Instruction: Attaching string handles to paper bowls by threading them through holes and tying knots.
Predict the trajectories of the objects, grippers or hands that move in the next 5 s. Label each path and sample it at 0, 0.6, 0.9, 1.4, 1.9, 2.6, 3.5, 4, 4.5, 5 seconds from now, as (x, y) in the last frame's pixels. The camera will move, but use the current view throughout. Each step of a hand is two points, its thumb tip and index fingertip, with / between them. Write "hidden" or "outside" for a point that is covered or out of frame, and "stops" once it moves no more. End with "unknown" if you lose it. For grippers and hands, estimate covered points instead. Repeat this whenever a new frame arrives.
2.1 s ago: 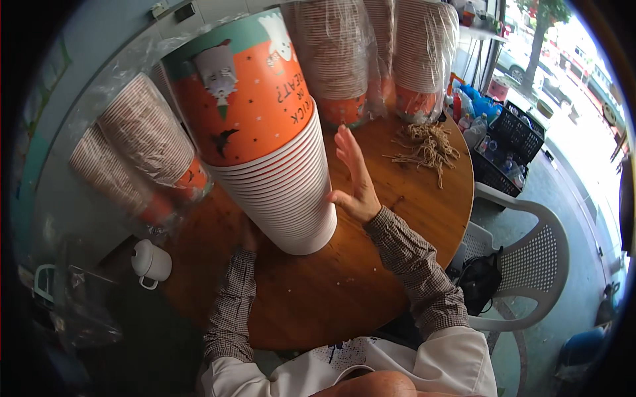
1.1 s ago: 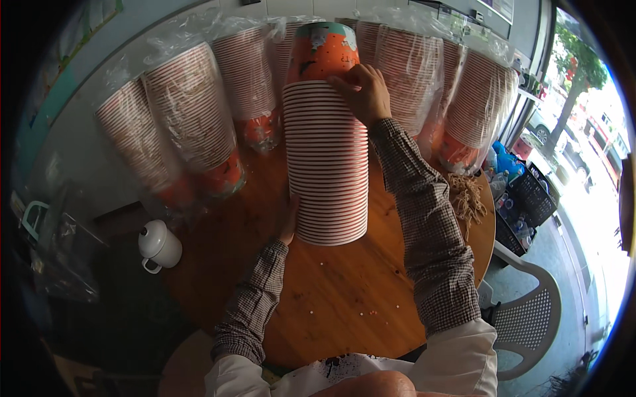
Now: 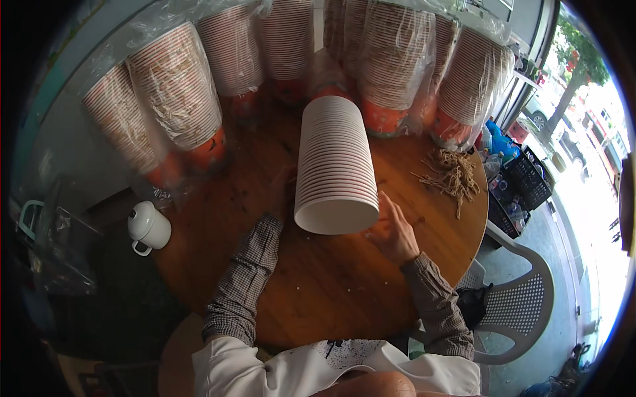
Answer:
stack of nested orange paper bowls: (335, 162) (344, 144) (358, 138) (352, 134) (340, 138) stops
orange Halloween paper bowl: (336, 214) (336, 183) (349, 179) (343, 183) (345, 181) (321, 183) (368, 218) (361, 206) (363, 214) (314, 222)
single piece of twine: hidden hidden hidden hidden hidden hidden (409, 176) (400, 177) (410, 185) (412, 215)
left hand: (292, 170)/(305, 166) (306, 182)/(296, 166) (317, 182)/(303, 167) (311, 188)/(302, 186) (311, 188)/(304, 185) (294, 197)/(292, 194) (322, 238)/(338, 226) (319, 224)/(335, 210) (317, 234)/(322, 212) (273, 255)/(264, 241)
right hand: (370, 227)/(385, 190) (367, 183)/(372, 169) (379, 181)/(385, 175) (374, 185)/(380, 185) (376, 185)/(380, 181) (408, 178)/(406, 176) (378, 170)/(375, 171) (394, 172)/(390, 174) (409, 190)/(407, 189) (390, 225)/(387, 223)

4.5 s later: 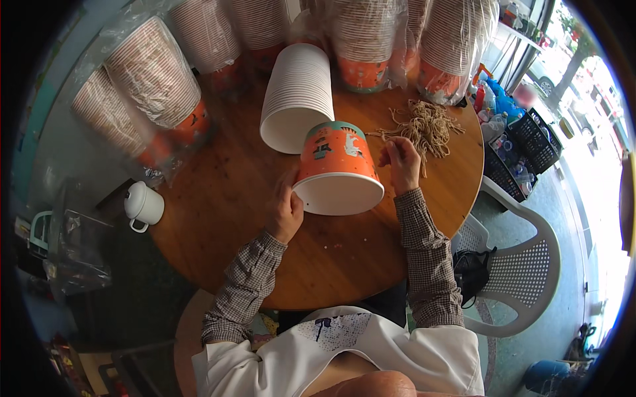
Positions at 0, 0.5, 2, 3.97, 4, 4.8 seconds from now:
orange Halloween paper bowl: (338, 169) (285, 179) (287, 179) (317, 165) stops
single piece of twine: (390, 137) (390, 167) (362, 177) (374, 186) (374, 186) (370, 191)
left hand: (293, 192)/(293, 169) (248, 215)/(238, 202) (306, 212)/(293, 198) (337, 217)/(334, 202) (338, 217)/(334, 202) (332, 214)/(334, 203)
right hand: (388, 142)/(387, 141) (367, 179)/(364, 177) (356, 180)/(355, 181) (349, 209)/(349, 208) (349, 210)/(349, 207) (343, 208)/(344, 204)

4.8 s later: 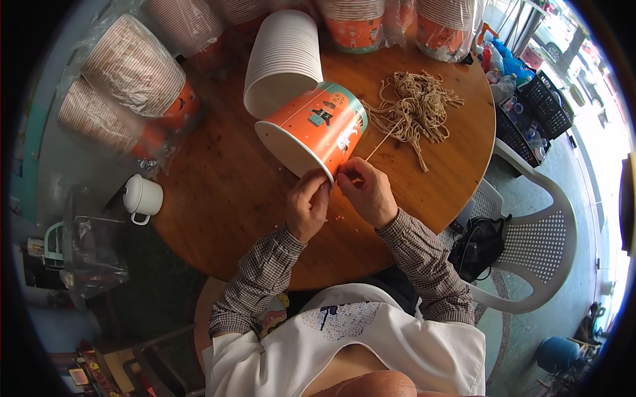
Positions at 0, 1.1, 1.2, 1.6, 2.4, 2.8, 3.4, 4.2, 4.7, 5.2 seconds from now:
orange Halloween paper bowl: (312, 131) (302, 135) (301, 134) (308, 133) (307, 133) (313, 129) (295, 141) (293, 148) (291, 143) (297, 143)
single piece of twine: (371, 156) (367, 160) (368, 159) (368, 161) (367, 161) (370, 159) (345, 165) (364, 165) (365, 169) (376, 172)
bundle of twine strings: (416, 107) (416, 107) (416, 107) (416, 107) (416, 107) (416, 107) (412, 124) (452, 93) stops
left hand: (330, 184)/(331, 171) (324, 181)/(324, 168) (324, 181)/(325, 168) (323, 182)/(324, 169) (318, 178)/(323, 168) (323, 178)/(327, 169) (299, 182)/(300, 179) (288, 179)/(293, 179) (311, 178)/(303, 150) (334, 193)/(332, 171)
right hand: (342, 177)/(342, 172) (335, 180)/(337, 177) (335, 180)/(337, 176) (337, 184)/(339, 177) (335, 181)/(335, 179) (338, 179)/(338, 175) (349, 168)/(347, 162) (411, 115)/(406, 99) (345, 195)/(346, 179) (353, 188)/(347, 177)

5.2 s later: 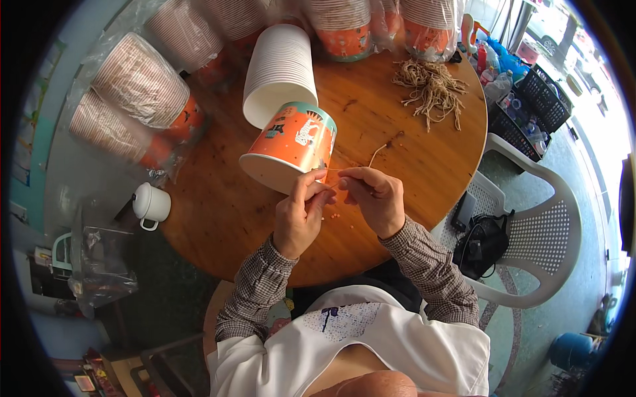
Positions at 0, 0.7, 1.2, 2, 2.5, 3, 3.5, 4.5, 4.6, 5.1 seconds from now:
orange Halloween paper bowl: (290, 146) (297, 146) (299, 148) (322, 139) (320, 145) stops
single piece of twine: (366, 169) (366, 166) (368, 169) (353, 182) (345, 184) (355, 184) (349, 190) (345, 189) stops
left hand: (327, 191)/(323, 169) (323, 189)/(322, 184) (340, 193)/(339, 186) (335, 183)/(335, 182) (322, 182)/(322, 183) (328, 188)/(336, 185) (317, 186)/(320, 185) (308, 187)/(316, 190) (307, 186)/(315, 186) (313, 189)/(320, 188)
right hand: (344, 184)/(339, 175) (346, 178)/(354, 180) (356, 196)/(352, 190) (347, 185)/(349, 176) (351, 190)/(351, 184) (337, 184)/(336, 179) (331, 194)/(335, 187) (327, 197)/(328, 186) (327, 196)/(328, 185) (331, 194)/(332, 183)

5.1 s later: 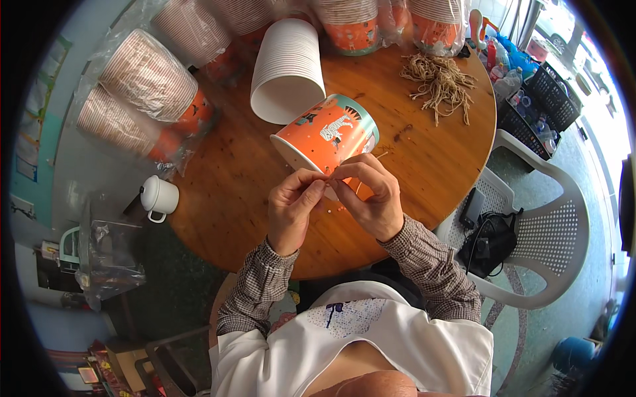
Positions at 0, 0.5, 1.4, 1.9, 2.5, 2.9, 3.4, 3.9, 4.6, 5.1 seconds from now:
orange Halloween paper bowl: (326, 139) (323, 140) (324, 143) (336, 163) (335, 207) (325, 182) (330, 185) (329, 189) (289, 176) (282, 170)
single piece of twine: (351, 183) (340, 180) (368, 174) (387, 138) (282, 124) (299, 117) (312, 104) (310, 127) (317, 125) (326, 160)
left hand: (319, 181)/(326, 179) (315, 180)/(315, 181) (328, 179)/(328, 172) (328, 177)/(330, 164) (312, 146)/(308, 135) (307, 133)/(302, 125) (313, 131)/(305, 132) (309, 132)/(304, 126) (261, 134)/(256, 134) (241, 153)/(238, 141)
right hand: (338, 186)/(339, 174) (345, 171)/(345, 174) (376, 161)/(383, 151) (416, 109)/(419, 100) (280, 127)/(279, 115) (295, 103)/(297, 97) (313, 85)/(317, 77) (316, 130)/(316, 119) (371, 124)/(375, 120) (366, 181)/(356, 185)

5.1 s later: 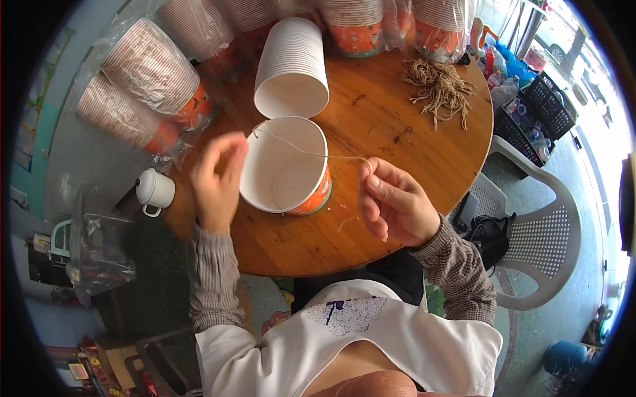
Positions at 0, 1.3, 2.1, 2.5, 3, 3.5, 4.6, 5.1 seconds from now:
single piece of twine: (333, 157) (328, 171) (327, 167) (325, 167) (313, 159) (310, 158) (309, 157) (295, 161)
left hand: (246, 146)/(243, 135) (330, 225)/(327, 235) (336, 225)/(331, 226) (327, 225)/(321, 224) (303, 202)/(302, 180) (306, 201)/(306, 185) (308, 200)/(303, 194) (311, 206)/(301, 202)
right hand: (371, 178)/(361, 182) (346, 236)/(345, 231) (343, 232)/(345, 225) (337, 232)/(340, 227) (321, 202)/(319, 202) (317, 200)/(316, 201) (313, 205)/(314, 197) (319, 179)/(319, 169)

